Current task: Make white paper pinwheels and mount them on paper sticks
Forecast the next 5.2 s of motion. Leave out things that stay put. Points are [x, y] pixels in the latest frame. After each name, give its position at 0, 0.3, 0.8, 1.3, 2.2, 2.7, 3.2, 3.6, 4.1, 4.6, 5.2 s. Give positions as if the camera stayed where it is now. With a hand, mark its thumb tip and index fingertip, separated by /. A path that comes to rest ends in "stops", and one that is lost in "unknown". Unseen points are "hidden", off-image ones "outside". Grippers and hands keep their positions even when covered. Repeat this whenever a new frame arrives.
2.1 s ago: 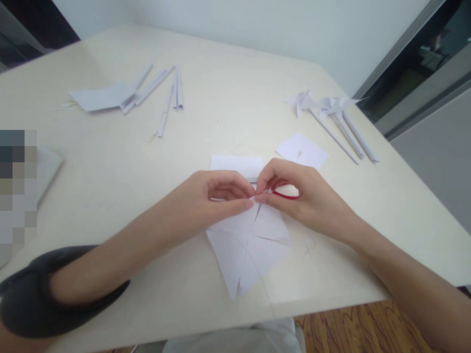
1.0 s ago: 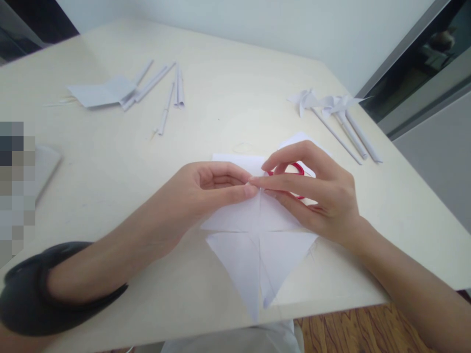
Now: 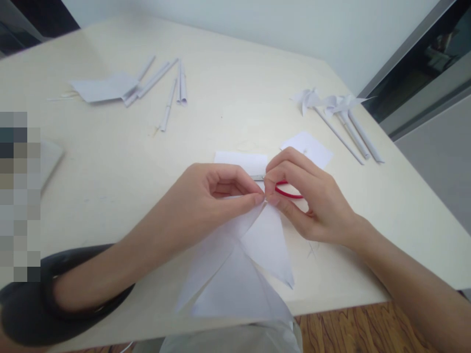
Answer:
white paper square with diagonal cuts: [240, 249] [242, 245] [247, 246] [249, 266] [252, 268] [246, 280] [245, 283] [246, 276] [257, 247] [254, 200] [258, 197]
left hand: [263, 198]/[264, 205] [263, 196]/[264, 201] [265, 199]/[262, 203] [273, 218]/[266, 226] [278, 218]/[275, 227] [280, 212]/[272, 228] [279, 218]/[271, 231] [277, 216]/[274, 228] [273, 196]/[271, 205] [251, 167]/[245, 168] [250, 163]/[253, 168]
right hand: [274, 198]/[270, 199] [270, 192]/[271, 193] [268, 196]/[272, 196] [272, 210]/[276, 210] [275, 213]/[279, 215] [275, 217]/[278, 214] [275, 225]/[278, 219] [274, 217]/[280, 216] [277, 193]/[273, 186] [284, 176]/[285, 185] [286, 176]/[293, 187]

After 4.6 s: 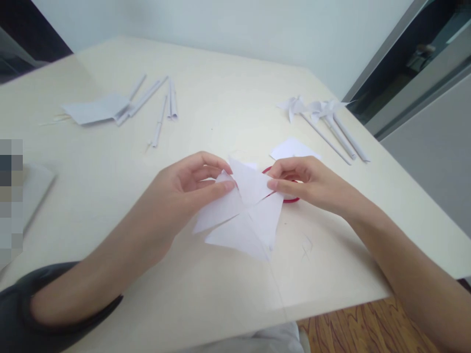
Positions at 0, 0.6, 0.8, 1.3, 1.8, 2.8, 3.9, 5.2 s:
white paper square with diagonal cuts: [243, 210] [247, 207] [246, 212] [252, 235] [240, 233] [238, 218] [245, 231] [244, 243]
red-handled scissors: [276, 180] [276, 180] [276, 180] [276, 180] [276, 180] [269, 171] [264, 188] [267, 191]
left hand: [237, 179]/[233, 181] [236, 175]/[240, 180] [231, 175]/[233, 180] [246, 188]/[247, 193] [250, 199]/[249, 198] [225, 175]/[230, 176] [226, 182]/[230, 183] [232, 186]/[232, 188]
right hand: [271, 184]/[273, 193] [273, 184]/[282, 194] [279, 172]/[277, 195] [251, 197]/[254, 193] [264, 195]/[257, 198] [286, 179]/[287, 178] [264, 208]/[271, 178] [264, 209]/[276, 179]

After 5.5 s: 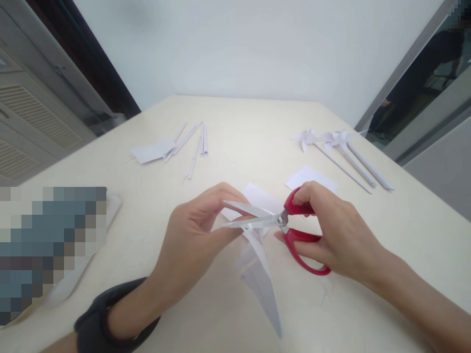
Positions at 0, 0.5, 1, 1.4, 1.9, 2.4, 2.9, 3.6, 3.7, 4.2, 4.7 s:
white paper square with diagonal cuts: [258, 269] [260, 235] [254, 223] [258, 234] [256, 238] [273, 264] [265, 268] [249, 270] [245, 275] [245, 256] [241, 263]
red-handled scissors: [284, 222] [299, 200] [302, 194] [293, 203] [291, 209] [314, 186] [299, 208] [302, 202] [299, 207] [276, 223] [276, 223]
left hand: [255, 219]/[256, 219] [239, 200]/[238, 206] [232, 198]/[233, 196] [250, 225]/[263, 205] [259, 223]/[260, 213] [267, 224]/[270, 229] [266, 228]/[269, 221] [261, 221]/[262, 222] [259, 220]/[260, 222] [246, 217]/[250, 214] [246, 218]/[253, 215]
right hand: [288, 235]/[297, 215] [290, 235]/[297, 216] [289, 221]/[300, 204] [279, 222]/[292, 207] [274, 234]/[288, 212] [285, 215]/[302, 198] [275, 234]/[299, 207] [282, 221]/[303, 205] [280, 223]/[298, 208] [270, 246]/[283, 219] [271, 247]/[283, 221]

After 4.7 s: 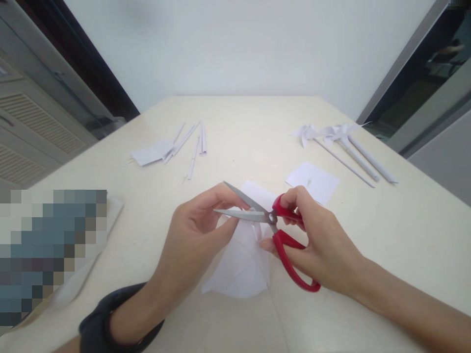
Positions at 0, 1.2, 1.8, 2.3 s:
white paper square with diagonal cuts: [240, 262] [242, 256] [236, 232] [251, 230]
red-handled scissors: [275, 221] [276, 220] [286, 205] [296, 201]
left hand: [244, 216]/[250, 213] [248, 218]/[252, 216] [230, 195]/[229, 199] [232, 199]/[235, 185]
right hand: [271, 244]/[282, 218] [271, 242]/[287, 221] [273, 234]/[282, 214] [279, 220]/[292, 204]

